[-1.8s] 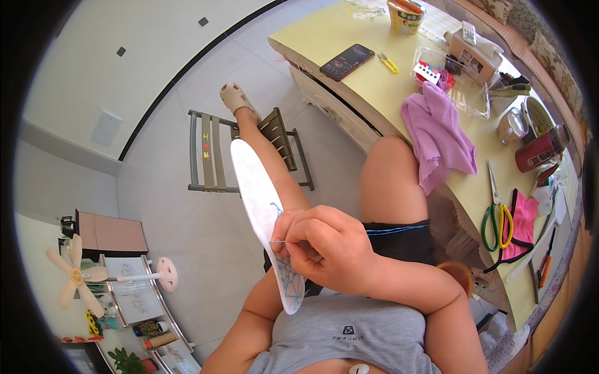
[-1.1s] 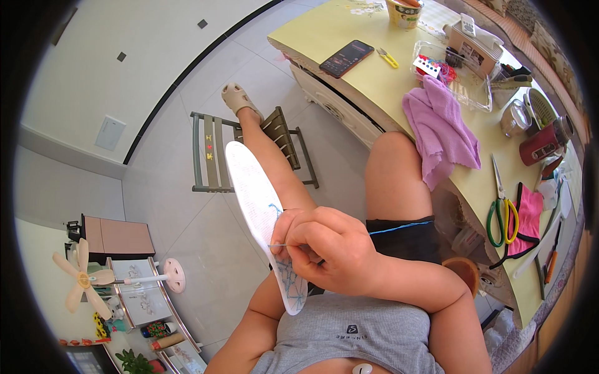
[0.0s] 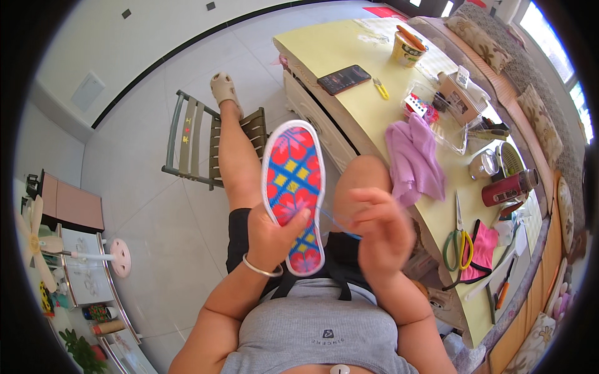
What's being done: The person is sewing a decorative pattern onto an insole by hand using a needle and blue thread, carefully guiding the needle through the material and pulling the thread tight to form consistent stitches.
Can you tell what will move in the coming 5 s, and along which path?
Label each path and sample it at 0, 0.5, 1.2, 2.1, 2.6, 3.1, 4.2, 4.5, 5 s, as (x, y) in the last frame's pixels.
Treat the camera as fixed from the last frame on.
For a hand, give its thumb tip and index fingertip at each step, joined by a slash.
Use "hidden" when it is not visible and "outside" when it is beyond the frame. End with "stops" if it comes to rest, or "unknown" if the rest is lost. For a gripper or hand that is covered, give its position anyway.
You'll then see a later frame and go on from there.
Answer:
colorful patterned insole: (294, 194) (233, 165) (306, 203) (303, 200) (307, 201) (323, 206) (349, 240) (345, 244) (309, 218)
needle with blue thread: (341, 223) (533, 240) (328, 217) (326, 217) (328, 219) (331, 221) (328, 215) (330, 212) (332, 219)
left hand: (305, 209)/(301, 195) (243, 171)/(239, 166) (317, 218)/(316, 206) (315, 216)/(314, 210) (319, 220)/(316, 212) (322, 223)/(319, 221) (327, 240)/(327, 218) (324, 240)/(326, 219) (319, 243)/(318, 213)
right hand: (374, 216)/(374, 209) (545, 243)/(545, 239) (332, 220)/(335, 218) (334, 227)/(336, 225) (336, 229)/(339, 231) (337, 227)/(341, 230) (342, 231)/(346, 227) (343, 228)/(344, 218) (339, 231)/(337, 235)

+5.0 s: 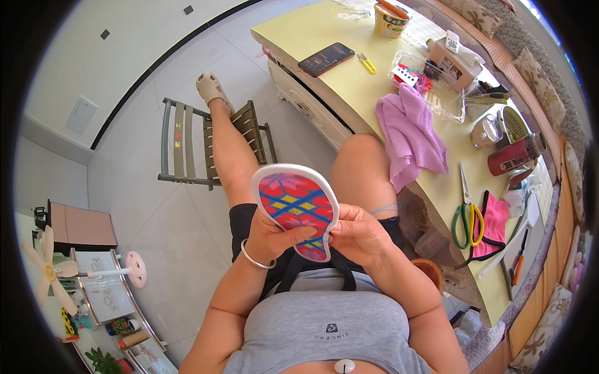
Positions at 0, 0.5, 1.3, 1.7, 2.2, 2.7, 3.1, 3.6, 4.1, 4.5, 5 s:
colorful patterned insole: (298, 208) (287, 198) (237, 173) (227, 170) (287, 188) (287, 188) (272, 204) (278, 199) (274, 194) stops
needle with blue thread: (323, 206) (326, 214) (491, 191) (530, 212) (316, 207) (311, 211) (280, 211) (297, 215) (282, 221) stops
left hand: (311, 233)/(306, 201) (305, 227)/(302, 198) (242, 182)/(232, 150) (235, 176)/(227, 151) (299, 204)/(301, 194) (293, 205)/(298, 194) (274, 210)/(282, 209) (275, 194)/(306, 190) (260, 192)/(307, 199) (257, 190)/(307, 200) (264, 196)/(310, 201)
right hand: (330, 218)/(329, 222) (332, 200)/(328, 211) (506, 192)/(507, 184) (542, 211)/(543, 205) (321, 206)/(319, 195) (311, 213)/(314, 215) (286, 221)/(290, 204) (300, 220)/(301, 214) (296, 228)/(294, 223) stops

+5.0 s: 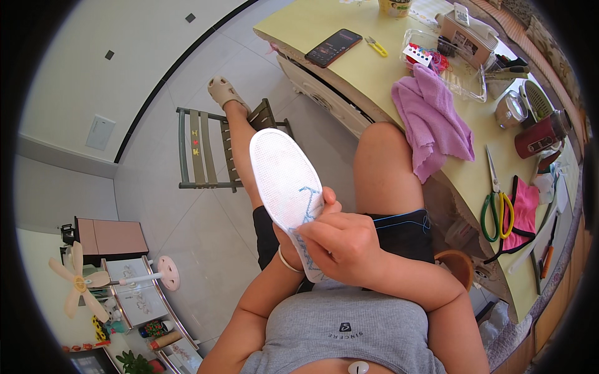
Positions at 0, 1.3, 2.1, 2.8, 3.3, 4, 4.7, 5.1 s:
colorful patterned insole: (289, 198) (330, 197) (333, 201) (340, 197) (336, 196) (320, 215) (312, 216) (312, 216)
needle with blue thread: (295, 230) hidden hidden hidden hidden (312, 233) (306, 237) (304, 238)
left hand: (277, 201)/(327, 202) (340, 223)/(327, 188) (341, 220)/(333, 191) (353, 229)/(331, 197) (348, 228)/(326, 193) (321, 206)/(354, 197) (320, 208)/(348, 202) (320, 208)/(345, 205)
right hand: (312, 237)/(308, 232) (360, 219)/(355, 213) (358, 219)/(355, 216) (364, 223)/(363, 220) (359, 222)/(358, 216) (320, 239)/(319, 234) (314, 242)/(316, 238) (310, 243)/(316, 241)

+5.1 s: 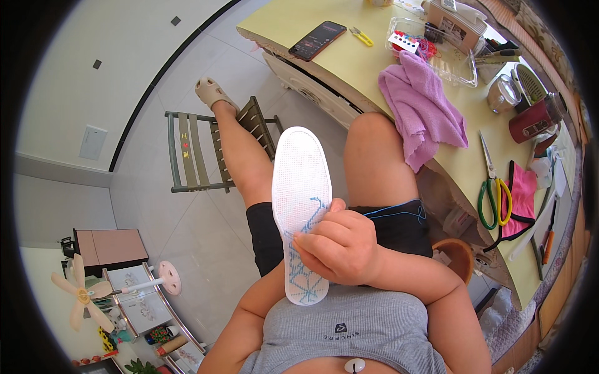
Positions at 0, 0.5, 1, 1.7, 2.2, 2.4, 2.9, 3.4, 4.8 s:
colorful patterned insole: (301, 213) (307, 210) (326, 199) (325, 199) (326, 200) (326, 198) (328, 198) (323, 193) (287, 189)
needle with blue thread: (293, 237) (309, 231) hidden hidden hidden hidden hidden (338, 211) (317, 196)
left hand: (309, 205)/(335, 200) (303, 206)/(326, 206) (337, 227)/(323, 191) (335, 226)/(322, 195) (336, 228)/(323, 195) (339, 229)/(322, 191) (340, 230)/(320, 194) (340, 222)/(336, 206) (308, 204)/(306, 194)
right hand: (300, 241)/(306, 238) (315, 231)/(319, 225) (354, 221)/(351, 217) (357, 224)/(353, 219) (358, 225)/(352, 219) (359, 225)/(354, 220) (357, 220)/(352, 211) (350, 213)/(345, 207) (335, 200)/(331, 194)

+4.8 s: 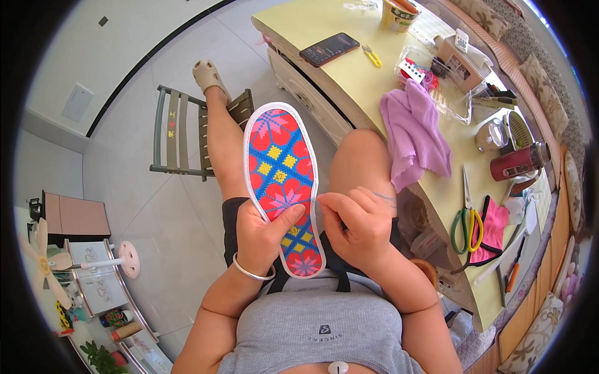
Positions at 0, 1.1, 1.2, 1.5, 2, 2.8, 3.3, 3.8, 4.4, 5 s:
colorful patterned insole: (284, 187) (298, 194) (294, 195) (297, 193) (287, 183) (265, 177) (261, 207) (258, 208) (274, 204) (303, 196)
needle with blue thread: (313, 199) (322, 201) (324, 201) (362, 198) (406, 193) (460, 182) (267, 221) (260, 226) (280, 227) hidden
left hand: (302, 205)/(301, 195) (306, 210)/(300, 190) (305, 209)/(300, 189) (309, 220)/(308, 201) (296, 209)/(296, 183) (278, 201)/(272, 170) (258, 196)/(288, 202) (263, 203)/(289, 205) (270, 211)/(285, 204) (313, 226)/(304, 187)
right hand: (329, 205)/(328, 199) (329, 197)/(333, 192) (333, 193)/(335, 190) (328, 204)/(317, 206) (434, 182)/(431, 183) (474, 176)/(474, 169) (284, 224)/(279, 223) (279, 231)/(274, 226) (294, 227)/(293, 226) (332, 217)/(327, 214)

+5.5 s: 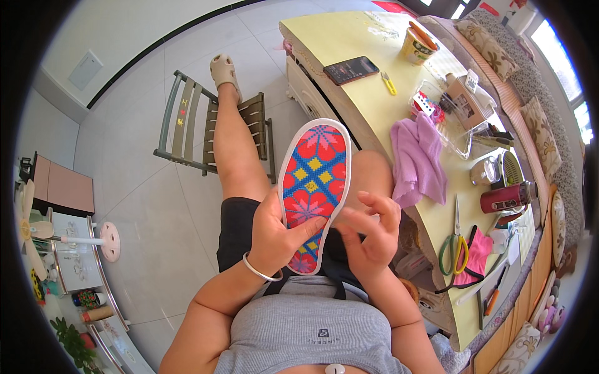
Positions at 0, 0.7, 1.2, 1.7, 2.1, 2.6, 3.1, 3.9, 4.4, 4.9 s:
colorful patterned insole: (313, 193) (316, 194) (224, 147) (303, 187) (306, 189) (311, 189) (313, 186) (318, 207) (202, 147) (296, 179)
needle with blue thread: hidden (327, 213) (531, 236) (331, 209) (328, 208) (326, 207) (324, 205) (351, 197) (515, 252) (396, 194)
left hand: (325, 219)/(311, 189) (327, 215)/(316, 189) (234, 156)/(221, 150) (314, 206)/(304, 186) (317, 208)/(307, 189) (319, 212)/(306, 195) (312, 207)/(305, 199) (321, 232)/(326, 205) (205, 145)/(203, 135) (307, 199)/(301, 175)
right hand: (346, 219)/(353, 207) (342, 220)/(338, 212) (536, 242)/(537, 238) (344, 219)/(344, 212) (340, 218)/(340, 214) (331, 220)/(336, 217) (333, 214)/(339, 215) (355, 194)/(355, 196) (520, 252)/(520, 254) (399, 198)/(396, 192)

